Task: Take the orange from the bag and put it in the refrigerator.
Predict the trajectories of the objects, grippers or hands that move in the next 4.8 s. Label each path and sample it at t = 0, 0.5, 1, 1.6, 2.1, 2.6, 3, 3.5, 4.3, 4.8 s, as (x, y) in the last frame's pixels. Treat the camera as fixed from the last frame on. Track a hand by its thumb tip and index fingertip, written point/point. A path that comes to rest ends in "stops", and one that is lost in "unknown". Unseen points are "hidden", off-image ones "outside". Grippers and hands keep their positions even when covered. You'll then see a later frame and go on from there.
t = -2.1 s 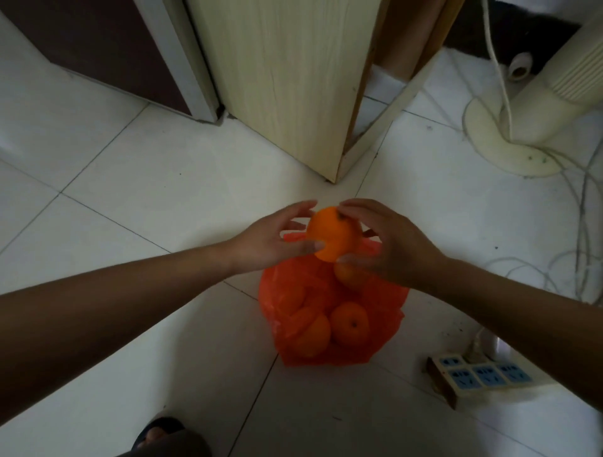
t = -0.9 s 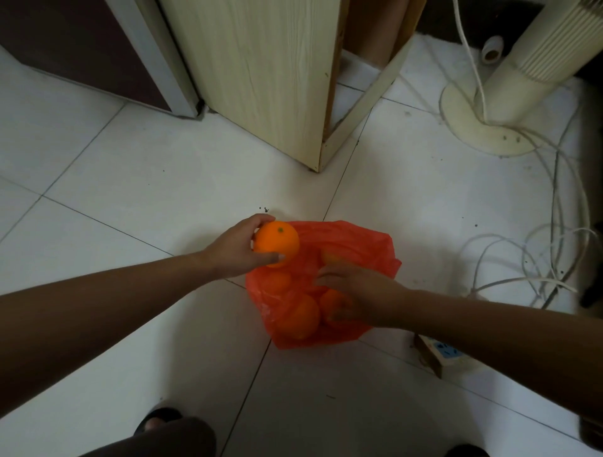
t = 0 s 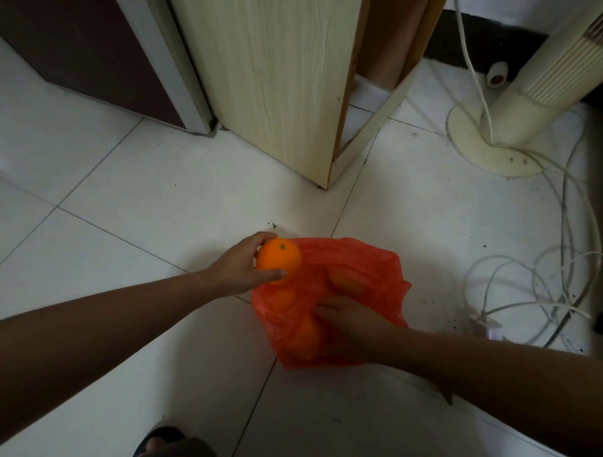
large orange with green stem: (279, 260) (276, 254) (298, 257) (291, 255) (291, 239) (295, 196) hidden hidden hidden hidden
large orange: (307, 336) (325, 322) (344, 270) (338, 258) (341, 246) (383, 203) hidden hidden hidden hidden
left hand: (285, 272)/(277, 233) (283, 266)/(274, 226) (303, 263)/(292, 230) (298, 256)/(286, 231) (294, 240)/(286, 214) (315, 209)/(290, 162) unknown
right hand: (321, 348)/(308, 301) (333, 345)/(323, 291) (343, 292)/(348, 239) (334, 274)/(345, 231) (333, 264)/(346, 209) (375, 237)/(387, 158) unknown

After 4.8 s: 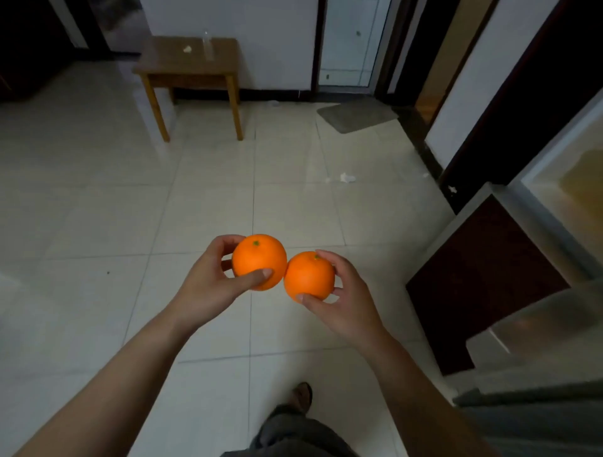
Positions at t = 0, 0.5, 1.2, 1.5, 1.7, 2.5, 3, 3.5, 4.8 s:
large orange with green stem: (259, 262) (361, 136) (570, 108) outside outside outside outside outside outside
large orange: (310, 277) (394, 161) (595, 130) outside outside outside outside stops
left hand: (265, 269)/(247, 236) (368, 141)/(360, 118) (572, 109)/(589, 98) outside outside outside outside outside outside
right hand: (297, 296)/(316, 250) (383, 167)/(406, 141) (571, 136)/outside outside outside outside outside outside outside

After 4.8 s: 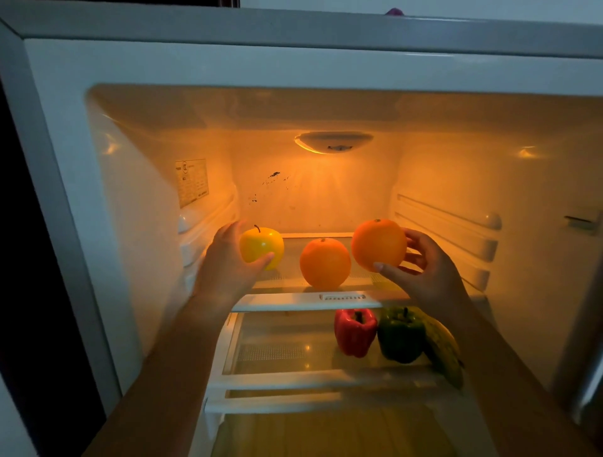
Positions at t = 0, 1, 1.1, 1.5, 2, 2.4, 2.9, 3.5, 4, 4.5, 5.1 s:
large orange with green stem: (379, 245) (386, 250) (384, 251) (324, 251) (260, 265) (265, 262) (255, 258) (256, 260) (257, 260) (257, 260) hidden
large orange: (325, 263) (322, 246) (320, 244) (318, 245) (316, 246) (311, 240) (299, 245) (301, 247) (301, 247) (301, 247) hidden
left hand: (271, 252)/(243, 216) (334, 257)/(320, 221) (333, 256)/(316, 218) (326, 252)/(312, 222) (274, 267)/(246, 241) (275, 261)/(250, 237) (265, 258)/(237, 237) (267, 260)/(235, 232) (287, 331)/(270, 286) outside unknown
right hand: (373, 265)/(400, 225) (382, 270)/(405, 233) (380, 270)/(402, 234) (322, 276)/(340, 231) (313, 252)/(329, 216) (303, 254)/(320, 219) (290, 258)/(307, 223) (304, 258)/(319, 219) (321, 330)/(328, 290) outside unknown

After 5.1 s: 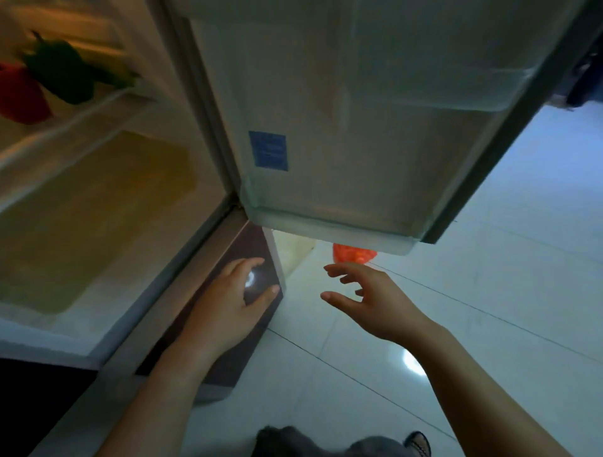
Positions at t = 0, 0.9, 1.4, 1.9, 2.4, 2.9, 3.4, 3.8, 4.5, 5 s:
left hand: (278, 283)/(267, 253) outside/(579, 213) (565, 154)/(541, 145) (512, 135)/(485, 133) (477, 108)/(457, 110) (431, 123)/(416, 131) (415, 159)/(405, 168) (374, 229)/(368, 232) (365, 253)/(352, 257) (371, 255)/(358, 255)
right hand: (321, 291)/(322, 263) outside (602, 158)/(589, 149) (538, 123)/(518, 118) (513, 96)/(497, 96) (450, 110)/(435, 112) (410, 148)/(398, 153) (378, 217)/(366, 219) (360, 238)/(348, 237) (368, 237)/(355, 238)

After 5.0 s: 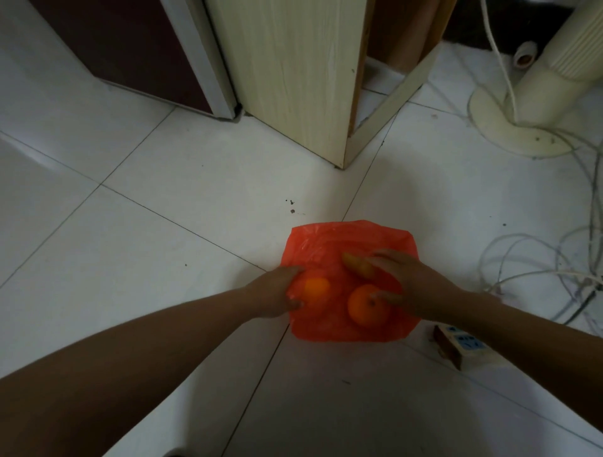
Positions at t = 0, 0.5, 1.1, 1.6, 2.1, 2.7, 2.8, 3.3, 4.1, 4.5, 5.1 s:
small flattened orange: (368, 306) (367, 307) (349, 274) (283, 239) (270, 276) (281, 295) (278, 298) (278, 297) (286, 261) (292, 298) (291, 260)
round orange: (314, 288) (314, 288) (314, 288) (314, 288) (314, 288) (329, 285) (328, 287) (320, 292) (358, 294) (354, 295) (344, 269)
red plastic bag: (350, 281) (351, 281) (345, 284) (341, 294) (341, 294) (351, 285) (352, 284) (354, 284) (355, 286) (358, 285) (338, 275)
left hand: (304, 304)/(308, 265) (295, 297)/(302, 260) (291, 278)/(293, 240) (285, 268)/(279, 204) (272, 300)/(269, 251) (279, 317)/(281, 272) (277, 321)/(278, 275) (277, 320)/(278, 275) (291, 285)/(284, 236) (290, 322)/(291, 273) (299, 283)/(290, 239)
right hand: (369, 294)/(362, 252) (364, 320)/(348, 284) (349, 296)/(343, 247) (285, 259)/(285, 203) (324, 277)/(324, 234) (328, 301)/(323, 258) (330, 306)/(322, 262) (324, 309)/(320, 264) (346, 309)/(341, 269) (345, 317)/(346, 258) (341, 293)/(339, 242)

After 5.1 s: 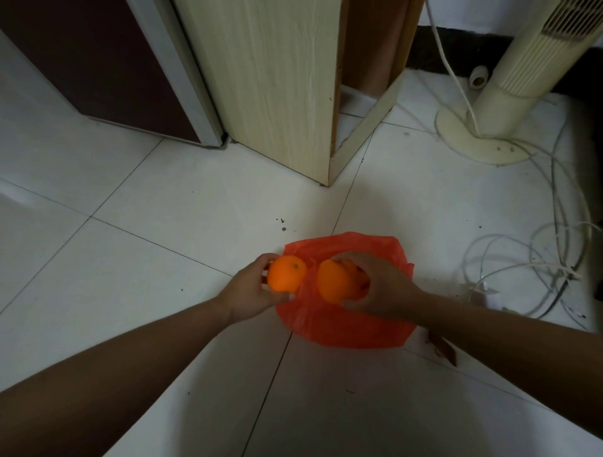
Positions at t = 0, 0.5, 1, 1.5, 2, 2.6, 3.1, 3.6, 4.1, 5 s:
small flattened orange: (287, 274) (277, 254) (260, 199) hidden hidden hidden hidden hidden hidden hidden
round orange: (338, 280) (339, 268) (352, 221) hidden hidden hidden hidden hidden hidden hidden
left hand: (296, 296)/(285, 255) (287, 272)/(268, 237) (274, 220)/(250, 177) unknown
right hand: (337, 302)/(332, 253) (335, 294)/(340, 238) (345, 256)/(357, 193) unknown

